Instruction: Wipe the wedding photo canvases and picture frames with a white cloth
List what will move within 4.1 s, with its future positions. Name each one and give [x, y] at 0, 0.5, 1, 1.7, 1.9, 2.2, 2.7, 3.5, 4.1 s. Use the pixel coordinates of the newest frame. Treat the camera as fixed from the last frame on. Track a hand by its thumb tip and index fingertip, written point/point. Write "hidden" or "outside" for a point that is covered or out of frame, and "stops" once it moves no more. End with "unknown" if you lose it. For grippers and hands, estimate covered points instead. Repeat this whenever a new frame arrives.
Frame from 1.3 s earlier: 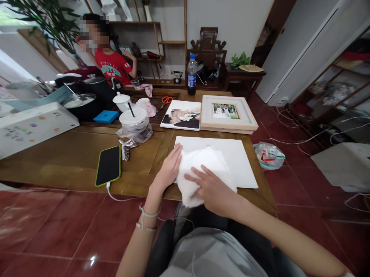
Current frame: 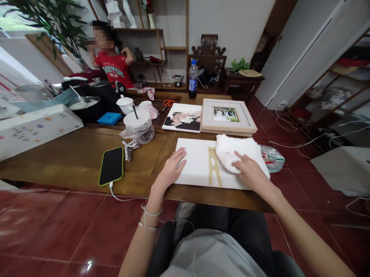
white cloth: [239, 154] [256, 136] [239, 170] [234, 151] [240, 177] [240, 166] [226, 149] [222, 149] [208, 171]
right hand: [245, 173]/[231, 167] [258, 160]/[250, 161] [242, 193]/[226, 186] [230, 170]/[218, 160] [244, 199]/[224, 188] [241, 180]/[232, 174] [223, 171]/[209, 166] [214, 161]/[203, 156] [230, 193]/[211, 189]

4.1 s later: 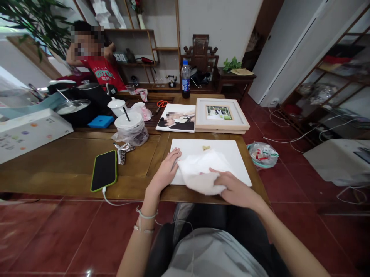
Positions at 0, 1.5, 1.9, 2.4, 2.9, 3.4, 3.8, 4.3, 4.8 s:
white cloth: [203, 170] [232, 150] [242, 179] [231, 143] [242, 187] [228, 145] [227, 168] [229, 145] [219, 159]
right hand: [225, 190]/[206, 188] [235, 169]/[220, 165] [257, 202]/[241, 205] [233, 158]/[219, 153] [259, 210]/[245, 214] [221, 157]/[211, 149] [233, 193]/[217, 193] [229, 161]/[216, 155] [214, 180]/[204, 178]

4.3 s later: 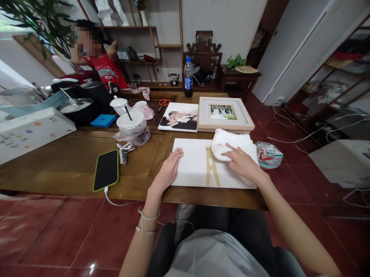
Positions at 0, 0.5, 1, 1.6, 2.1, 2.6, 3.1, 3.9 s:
white cloth: [232, 145] [222, 160] [223, 149] [209, 176] [218, 145] [206, 179] [212, 146] [226, 160]
right hand: [232, 162]/[219, 156] [217, 182]/[207, 180] [226, 165]/[211, 162] [221, 202]/[200, 203] [220, 160]/[207, 154] [205, 204]/[197, 205] [208, 161]/[197, 154] [229, 172]/[227, 171]

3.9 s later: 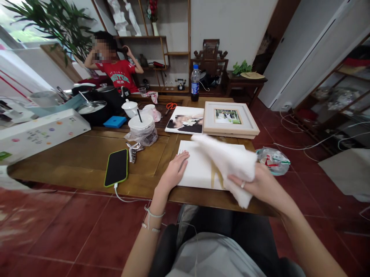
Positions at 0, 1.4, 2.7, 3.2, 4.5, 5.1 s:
white cloth: [230, 163] [268, 186] [239, 162] [228, 155] [218, 185] [224, 148]
right hand: [233, 174]/[231, 174] [286, 193]/[272, 192] [250, 179]/[234, 167] [229, 176]/[214, 171] [233, 210]/[210, 211] [226, 163]/[211, 154]

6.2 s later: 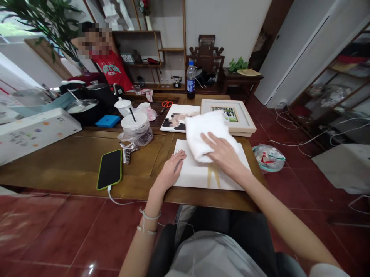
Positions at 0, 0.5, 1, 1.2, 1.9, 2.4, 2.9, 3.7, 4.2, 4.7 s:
white cloth: [208, 135] [204, 168] [206, 148] [204, 143] [209, 157] [198, 171] [235, 136] [240, 151] [274, 173] [232, 150]
left hand: [183, 161]/[189, 157] [183, 162]/[189, 158] [183, 161]/[189, 158] [183, 161]/[188, 158] [182, 160]/[188, 154] [182, 161]/[187, 149] [187, 165]/[192, 157] stops
right hand: [211, 155]/[203, 154] [211, 191]/[198, 189] [208, 169]/[195, 160] [201, 159]/[190, 152] [215, 178]/[199, 173] [198, 193]/[192, 196] [238, 156]/[236, 157] [244, 164]/[230, 159] [289, 188]/[283, 194] [237, 171]/[220, 164]

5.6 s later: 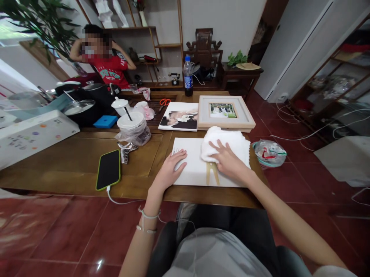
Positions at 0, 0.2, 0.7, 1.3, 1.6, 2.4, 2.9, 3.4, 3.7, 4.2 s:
white cloth: [224, 145] [227, 170] [227, 145] [225, 190] [230, 144] [229, 170] [226, 139] [224, 193] [226, 155] [214, 164]
right hand: [223, 163]/[207, 157] [233, 194]/[214, 193] [230, 162]/[215, 153] [246, 208]/[220, 211] [239, 158]/[227, 157] [253, 182]/[241, 188] [233, 161]/[218, 159] [254, 214]/[227, 219] [238, 167]/[221, 162] [219, 186]/[206, 187]

